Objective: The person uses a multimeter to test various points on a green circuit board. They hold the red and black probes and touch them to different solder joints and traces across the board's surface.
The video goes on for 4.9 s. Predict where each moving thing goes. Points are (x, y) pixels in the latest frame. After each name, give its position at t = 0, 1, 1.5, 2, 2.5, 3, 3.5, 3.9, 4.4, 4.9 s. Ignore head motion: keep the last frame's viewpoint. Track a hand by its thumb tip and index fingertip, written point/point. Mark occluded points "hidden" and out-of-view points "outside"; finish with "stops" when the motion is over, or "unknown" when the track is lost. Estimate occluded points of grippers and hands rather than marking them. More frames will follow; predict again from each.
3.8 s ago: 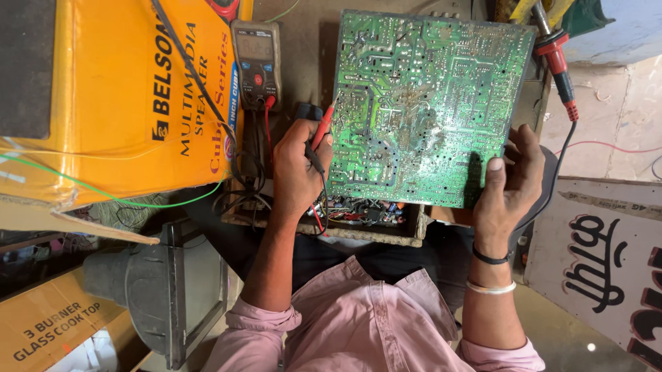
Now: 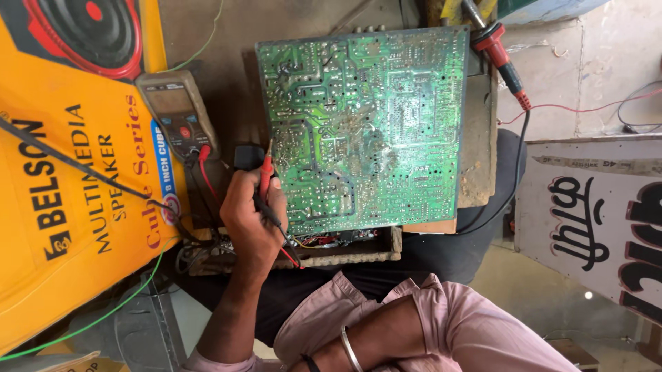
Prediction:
red multimeter probe: (266, 174) (268, 170) (309, 142) (317, 164) (317, 164) (317, 164) (317, 164) (317, 164) (317, 164) (328, 147)
black multimeter probe: (267, 211) (268, 216) (300, 222) (340, 205) (340, 205) (289, 251) (430, 349) (350, 358) (505, 283) (441, 184)
left hand: (276, 180)/(270, 179) (274, 189)/(269, 190) (297, 194)/(298, 149) (331, 207)/(335, 178) (273, 228)/(258, 210) (294, 239)/(266, 221) (307, 260)/(284, 243) (376, 300)/(371, 278) (377, 237)/(397, 228) (312, 182)/(338, 168)

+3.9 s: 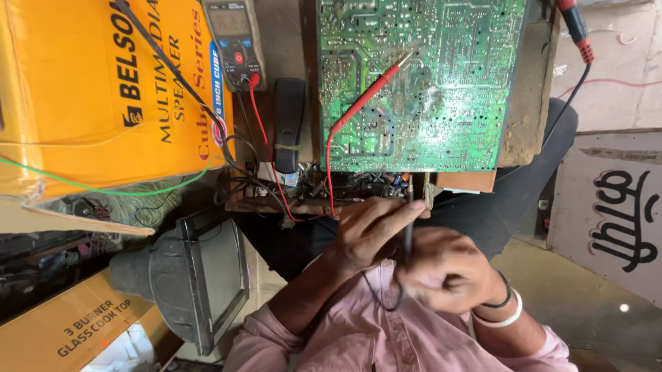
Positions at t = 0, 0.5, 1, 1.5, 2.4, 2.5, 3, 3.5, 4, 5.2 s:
red multimeter probe: (370, 93) (370, 93) (388, 81) (386, 85) (367, 106) (335, 107) (367, 148) (371, 153) (368, 163) (374, 161)
black multimeter probe: (409, 227) (574, 184) (514, 91) (524, 105) (516, 151) (512, 155) (509, 154) (481, 159) (481, 150) (475, 157)
green circuit board: (416, 74) (416, 74) (416, 74) (416, 74) (416, 74) (416, 74) (416, 74) (430, 76) (430, 71) (434, 67)
left hand: (419, 230)/(419, 203) (434, 156)/(458, 142) (372, 103)/(401, 90) (379, 96)/(383, 88) (369, 102)/(373, 98) (354, 104)/(346, 99) (398, 139)/(387, 124) (401, 139)/(399, 125) (404, 141)/(400, 131) (409, 140)/(402, 131)
right hand: (413, 283)/(410, 280) (559, 192)/(536, 168) (467, 71)/(469, 59) (475, 108)/(484, 102) (475, 113)/(483, 117) (470, 117)/(480, 118) (466, 127)/(476, 119) (439, 144)/(444, 145) (434, 148)/(443, 146) (430, 147)/(439, 145)

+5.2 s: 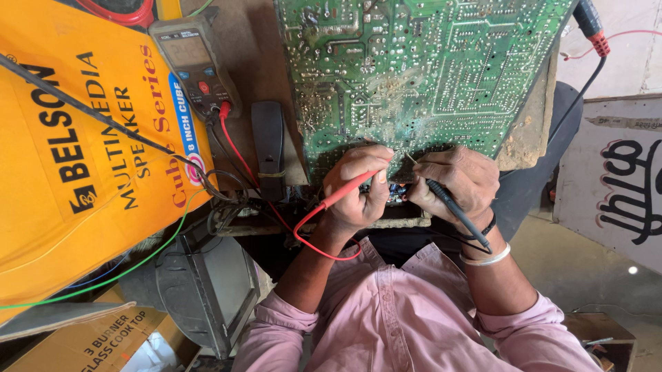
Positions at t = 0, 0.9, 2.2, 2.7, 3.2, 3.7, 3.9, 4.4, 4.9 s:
black multimeter probe: (453, 208) (453, 202) (455, 206) (455, 208) (455, 207) (452, 202) (454, 204) (459, 208) (491, 190)
green circuit board: (412, 72) (424, 72) (417, 76) (419, 74) (427, 68) (423, 67) (428, 66) (418, 75) (412, 72)
right hand: (412, 168)/(421, 167) (411, 161)/(426, 158) (415, 164)/(420, 166) (415, 164)/(419, 167) (415, 168)/(421, 168) (412, 164)/(418, 164) (416, 165)/(421, 167) (420, 163)/(425, 167) (442, 156)/(451, 150)

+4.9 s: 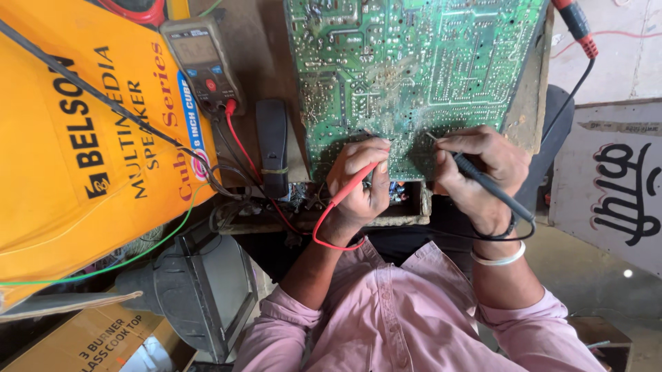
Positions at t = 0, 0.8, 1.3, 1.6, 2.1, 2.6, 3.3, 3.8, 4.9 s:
black multimeter probe: (486, 182) (469, 172) (471, 176) (468, 192) (461, 195) (455, 191) (452, 189) (471, 191) (520, 163)
right hand: (439, 150)/(448, 144) (429, 137)/(454, 136) (428, 140)/(452, 138) (428, 145)/(451, 154) (418, 154)/(441, 161) (413, 150)/(436, 161) (410, 153)/(436, 158) (433, 153)/(454, 158) (494, 140)/(516, 128)

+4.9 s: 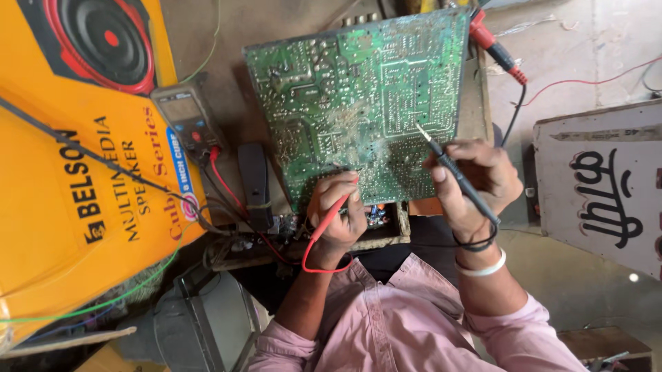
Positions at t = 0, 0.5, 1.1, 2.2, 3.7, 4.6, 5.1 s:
black multimeter probe: (462, 182) (437, 150) (431, 147) (420, 159) (462, 214) (426, 197) (428, 197)
right hand: (438, 164)/(455, 152) (414, 127)/(426, 121) (409, 124)/(419, 119) (395, 143)/(407, 132) (444, 195)/(440, 171) (390, 170)/(402, 163) (394, 171)/(405, 165)

